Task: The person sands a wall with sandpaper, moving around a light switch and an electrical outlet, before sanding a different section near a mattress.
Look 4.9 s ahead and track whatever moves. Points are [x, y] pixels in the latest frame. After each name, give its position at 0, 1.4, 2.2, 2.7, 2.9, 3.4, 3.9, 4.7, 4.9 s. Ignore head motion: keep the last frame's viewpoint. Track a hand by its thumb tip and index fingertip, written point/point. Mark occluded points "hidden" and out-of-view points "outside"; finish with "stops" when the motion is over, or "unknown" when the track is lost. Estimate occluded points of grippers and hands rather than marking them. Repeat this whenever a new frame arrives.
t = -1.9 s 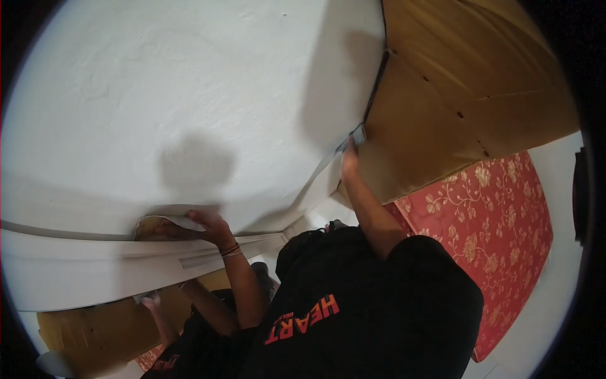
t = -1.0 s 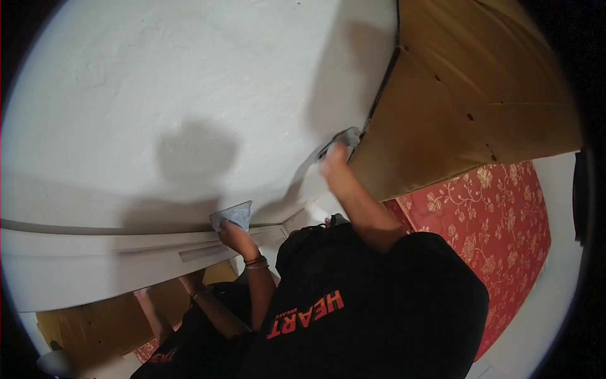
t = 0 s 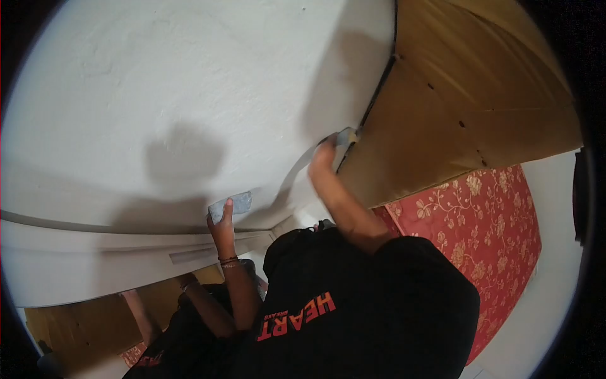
blue-gray sandpaper with tan backing: [231, 206] [236, 207] [242, 198] [242, 203] [243, 212] [236, 213] [229, 194] stops
blue-gray sandpaper with tan backing: [340, 139] [315, 120] [276, 181] [278, 184] [299, 181] [324, 171] [331, 159] [310, 171] [314, 167]
left hand: [229, 201]/[226, 201] [233, 199]/[230, 197] [247, 200]/[245, 200] [245, 200]/[242, 201] [244, 206]/[239, 208] [233, 206]/[229, 205] [217, 197]/[216, 196] [222, 197]/[219, 196] [223, 198]/[221, 197]
right hand: [332, 133]/[322, 132] [293, 131]/[317, 108] [276, 167]/[281, 171] [279, 172]/[284, 171] [295, 171]/[304, 168] [322, 164]/[325, 164] [327, 159]/[322, 159] [307, 168]/[301, 165] [308, 168]/[306, 162]

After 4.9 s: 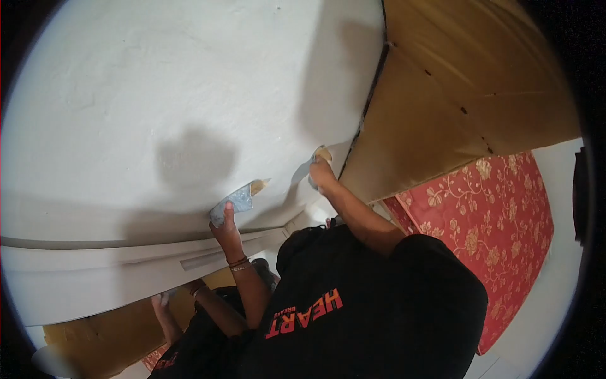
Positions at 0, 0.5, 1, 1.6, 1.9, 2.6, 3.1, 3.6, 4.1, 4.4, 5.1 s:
blue-gray sandpaper with tan backing: [238, 200] [238, 202] [156, 252] [159, 215] [165, 214] [167, 214] stops
blue-gray sandpaper with tan backing: [318, 164] [317, 157] [320, 90] [325, 88] [328, 97] [313, 86] [317, 82] [310, 85] [337, 74] [332, 85] [333, 83]
left hand: [229, 203]/[227, 202] [231, 203]/[228, 204] [172, 249]/[137, 263] [190, 213]/[157, 207] [193, 210]/[163, 206] [198, 207]/[166, 206] [199, 207]/[168, 207] [200, 208]/[169, 206] [203, 216]/[171, 206] [202, 210]/[170, 207] [202, 209]/[170, 208]
right hand: [312, 165]/[310, 159] [303, 161]/[315, 150] [284, 114]/[336, 75] [299, 105]/[341, 74] [315, 98]/[325, 84] [291, 96]/[318, 58] [290, 99]/[322, 64] [294, 107]/[311, 70] [321, 83]/[345, 61] [310, 100]/[331, 73] [310, 98]/[330, 74]

